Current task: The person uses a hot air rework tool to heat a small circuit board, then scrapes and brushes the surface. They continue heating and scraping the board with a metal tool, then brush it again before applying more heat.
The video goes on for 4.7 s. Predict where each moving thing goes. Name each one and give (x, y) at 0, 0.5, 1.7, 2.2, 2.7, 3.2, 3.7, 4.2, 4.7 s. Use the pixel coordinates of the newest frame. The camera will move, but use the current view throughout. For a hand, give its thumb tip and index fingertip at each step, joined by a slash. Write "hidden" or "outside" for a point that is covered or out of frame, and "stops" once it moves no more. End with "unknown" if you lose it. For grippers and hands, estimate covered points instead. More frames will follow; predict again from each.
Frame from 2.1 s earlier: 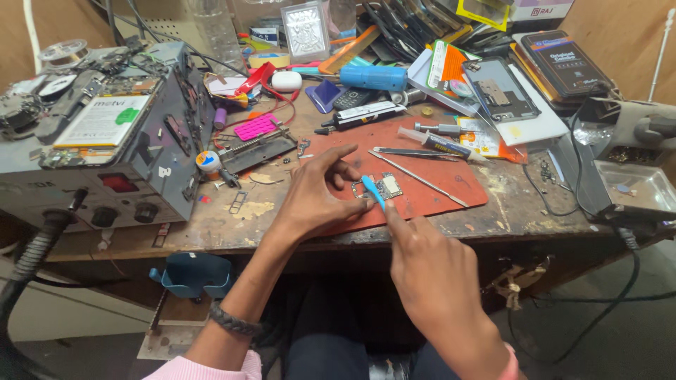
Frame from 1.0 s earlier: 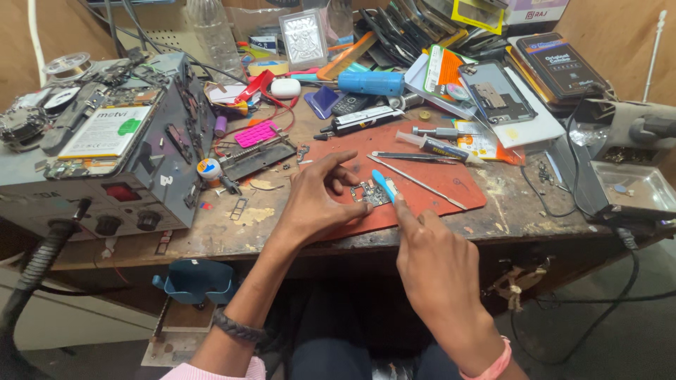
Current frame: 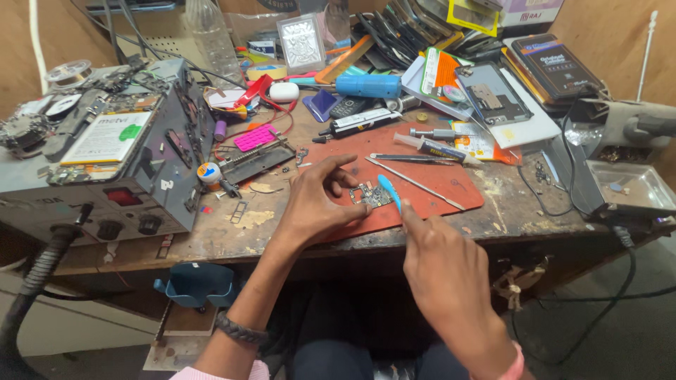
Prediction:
blue toothbrush: (397, 202) (392, 222) (404, 222) (453, 163) (442, 176) stops
grey soldering iron: (652, 129) (652, 129) (652, 129) (652, 129) (643, 125) (570, 171) (493, 219) (499, 221) (501, 214)
left hand: (365, 211)/(352, 158) (363, 210)/(352, 158) (364, 209)/(352, 159) (361, 209)/(351, 161) (361, 211)/(354, 166) (363, 210)/(358, 169) stops
right hand: (411, 231)/(407, 205) (404, 260)/(398, 225) (412, 242)/(408, 215) (462, 178)/(472, 158) (640, 120)/(645, 142) (579, 158)/(587, 156) (432, 204)/(428, 195) (432, 208)/(441, 206) (432, 199)/(441, 202)

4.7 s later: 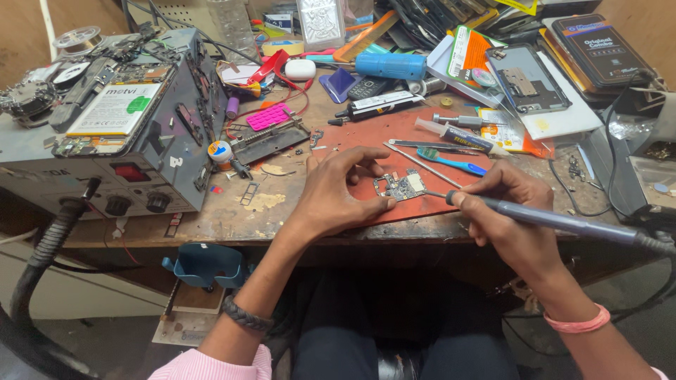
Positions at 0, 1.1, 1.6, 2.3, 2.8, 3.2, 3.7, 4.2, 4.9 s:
grey soldering iron: (539, 216) (517, 220) (517, 216) stops
right hand: (459, 194)/(469, 197) (445, 209)/(452, 201) (444, 202)/(451, 199) (448, 196)/(454, 198) stops

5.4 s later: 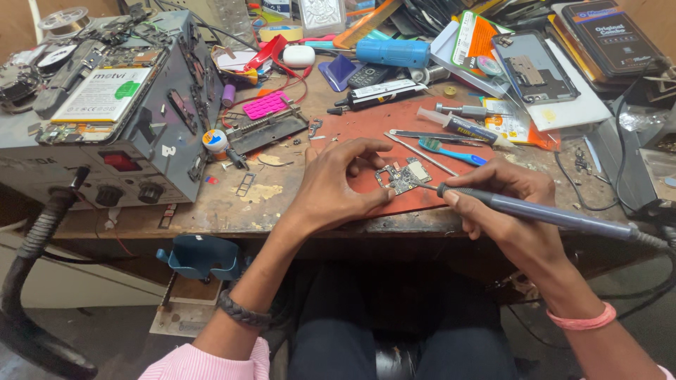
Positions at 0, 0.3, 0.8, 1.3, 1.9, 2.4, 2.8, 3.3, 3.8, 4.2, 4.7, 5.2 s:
grey soldering iron: (531, 211) (512, 213) (507, 212) (511, 207) (505, 207) (511, 209) (514, 207) (521, 209) (511, 209) (511, 209) (521, 202) (526, 197)
right hand: (450, 195)/(449, 184) (440, 201)/(445, 187) (438, 203)/(440, 193) (440, 197)/(445, 189) (438, 198)/(442, 190) (438, 196)/(445, 192) (440, 194)/(447, 193) (441, 195)/(448, 192) (441, 197)/(447, 193) (440, 197)/(445, 192) (447, 188)/(451, 182) (462, 182)/(461, 160)

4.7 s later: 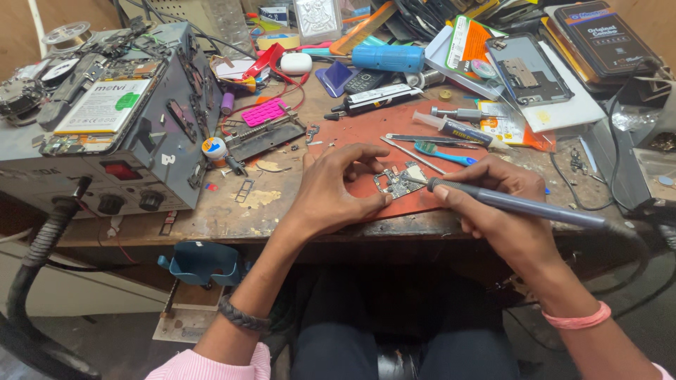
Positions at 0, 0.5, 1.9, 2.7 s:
left hand: (383, 200)/(383, 153) (382, 199)/(383, 160) (388, 201)/(383, 170) (388, 201)/(383, 172)
right hand: (441, 191)/(445, 184) (455, 184)/(454, 163) (454, 185)/(452, 179) (450, 187)/(450, 184)

